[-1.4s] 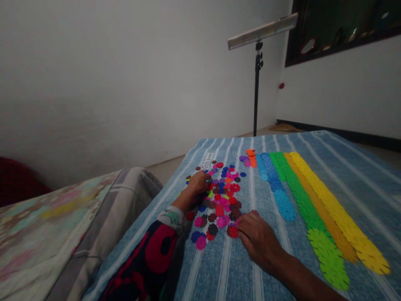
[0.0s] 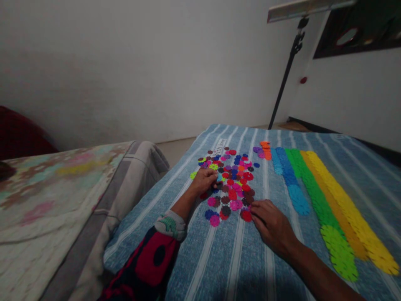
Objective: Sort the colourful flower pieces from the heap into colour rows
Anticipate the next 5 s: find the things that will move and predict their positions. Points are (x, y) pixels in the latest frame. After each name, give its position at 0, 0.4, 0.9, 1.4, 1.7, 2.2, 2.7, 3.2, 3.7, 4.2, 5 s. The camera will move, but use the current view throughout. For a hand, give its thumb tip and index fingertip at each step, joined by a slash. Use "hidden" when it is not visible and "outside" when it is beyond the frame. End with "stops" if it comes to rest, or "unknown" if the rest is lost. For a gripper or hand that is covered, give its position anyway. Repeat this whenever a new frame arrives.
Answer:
red flower piece: (246, 215) (269, 204) stops
sky blue flower piece: hidden hidden hidden hidden (221, 182) (224, 194) (226, 192) (231, 196) (247, 189) (280, 167) hidden
left hand: (219, 177)/(218, 180) (218, 175)/(218, 177) (216, 174)/(217, 177) (215, 175)/(216, 177) (219, 182)/(220, 185) (223, 193)/(223, 196) (226, 190)/(223, 193) (233, 195)/(229, 197) (233, 193)/(231, 196) (223, 191)/(217, 193) (220, 188)/(214, 192)
right hand: (254, 215)/(248, 213) (237, 216)/(232, 208) (231, 208)/(227, 199) (229, 206)/(228, 196) (239, 200)/(238, 198) (239, 210)/(236, 203) (235, 204)/(233, 198) (236, 196)/(233, 197) (253, 185)/(250, 190) (285, 166)/(282, 168) (263, 164)/(264, 167)

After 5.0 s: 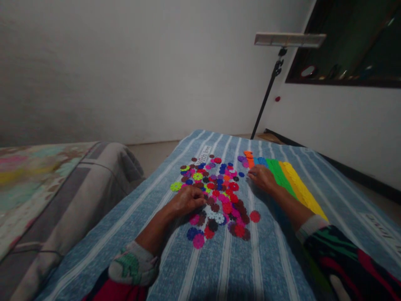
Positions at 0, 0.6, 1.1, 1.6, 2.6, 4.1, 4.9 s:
pale blue flower piece: (220, 218) (220, 218) (220, 218) (220, 218) (217, 218) (224, 214) (253, 186)
pale blue flower piece: (211, 213) (211, 213) (211, 213) (211, 213) (214, 213) (223, 212) (253, 186)
left hand: (206, 203)/(199, 207) (199, 199)/(192, 204) (198, 199)/(192, 205) (199, 198)/(194, 205) (212, 220)/(210, 217) (224, 217)/(221, 218) (223, 210)/(220, 213)
right hand: (249, 175)/(249, 178) (229, 175)/(232, 173) (232, 174)/(234, 177) unknown

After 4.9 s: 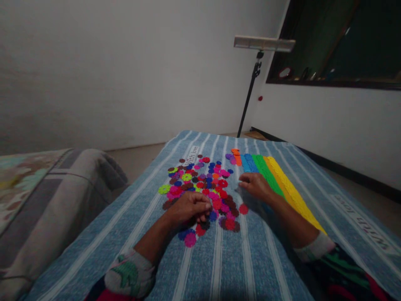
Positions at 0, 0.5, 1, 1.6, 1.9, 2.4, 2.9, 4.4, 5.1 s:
pale blue flower piece: (241, 182) (250, 174) (250, 176) (250, 178) stops
pale blue flower piece: (241, 182) (250, 174) hidden hidden hidden hidden hidden hidden hidden
left hand: (213, 208)/(210, 211) (211, 208)/(208, 211) (209, 206)/(206, 209) (200, 212)/(197, 212) (195, 229)/(190, 226) (188, 237)/(186, 232) (191, 235)/(186, 233) (179, 196)/(180, 198) (184, 200)/(188, 189)
right hand: (239, 185)/(237, 187) (252, 177)/(249, 177) unknown

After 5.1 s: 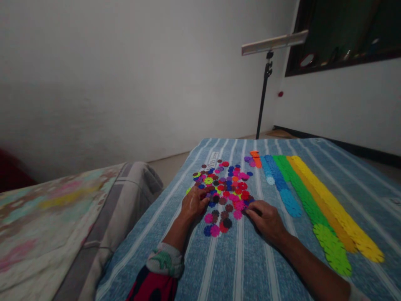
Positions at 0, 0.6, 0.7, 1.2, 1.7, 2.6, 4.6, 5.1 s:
purple flower piece: hidden hidden hidden hidden hidden (215, 187) (249, 164) (249, 164)
left hand: (208, 199)/(211, 189) (214, 198)/(216, 201) (220, 200)/(222, 203) (238, 213)/(237, 218) unknown
right hand: (248, 209)/(249, 214) (245, 208)/(244, 213) (244, 208)/(243, 214) (241, 211)/(239, 217) (243, 213)/(239, 218) (248, 233)/(251, 244) (243, 225)/(247, 233) unknown

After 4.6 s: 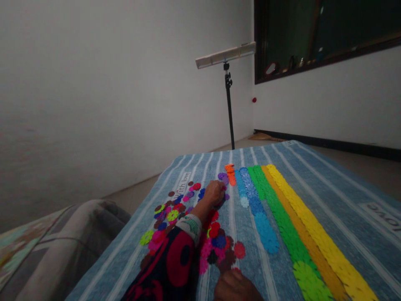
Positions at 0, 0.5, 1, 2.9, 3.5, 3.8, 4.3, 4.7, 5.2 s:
orange flower piece: (207, 210) (207, 210) (207, 210) (207, 210) (202, 213) (200, 215) (195, 218) (200, 217) (230, 179)
left hand: (222, 190)/(224, 190) (223, 189)/(223, 188) (224, 188)/(221, 188) (201, 187)/(204, 186) (207, 208)/(205, 210) (207, 210)/(206, 210) (197, 217)/(193, 218) (199, 216)/(199, 216) (229, 185)/(232, 186)

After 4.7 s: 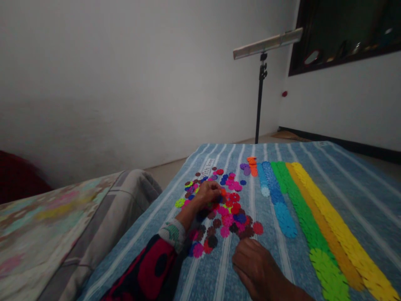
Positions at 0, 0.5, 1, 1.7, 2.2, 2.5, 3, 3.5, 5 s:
orange flower piece: (223, 192) (252, 167) (255, 175) stops
lime green flower piece: (200, 191) (200, 191) (200, 191) (200, 191) (202, 193) (213, 200) (217, 209) (217, 205) (218, 197)
left hand: (221, 193)/(221, 193) (248, 173)/(252, 174) (242, 178)/(246, 178) (190, 195)/(193, 194) (209, 206)/(208, 197) (219, 217)/(219, 207) (220, 223)/(219, 221) (218, 210)/(217, 211) (219, 200)/(221, 203)
right hand: (239, 262)/(239, 273) (233, 251)/(237, 265) (237, 255)/(238, 269) (242, 265)/(239, 276) (240, 269)/(241, 279) (241, 268)/(241, 278) (240, 267)/(241, 278) (240, 266)/(241, 277) (243, 254)/(238, 261)

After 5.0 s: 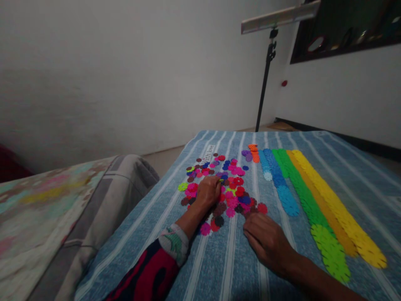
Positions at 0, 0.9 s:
lime green flower piece: (220, 181) (232, 189)
left hand: (221, 184)/(223, 187) (230, 190)/(226, 197)

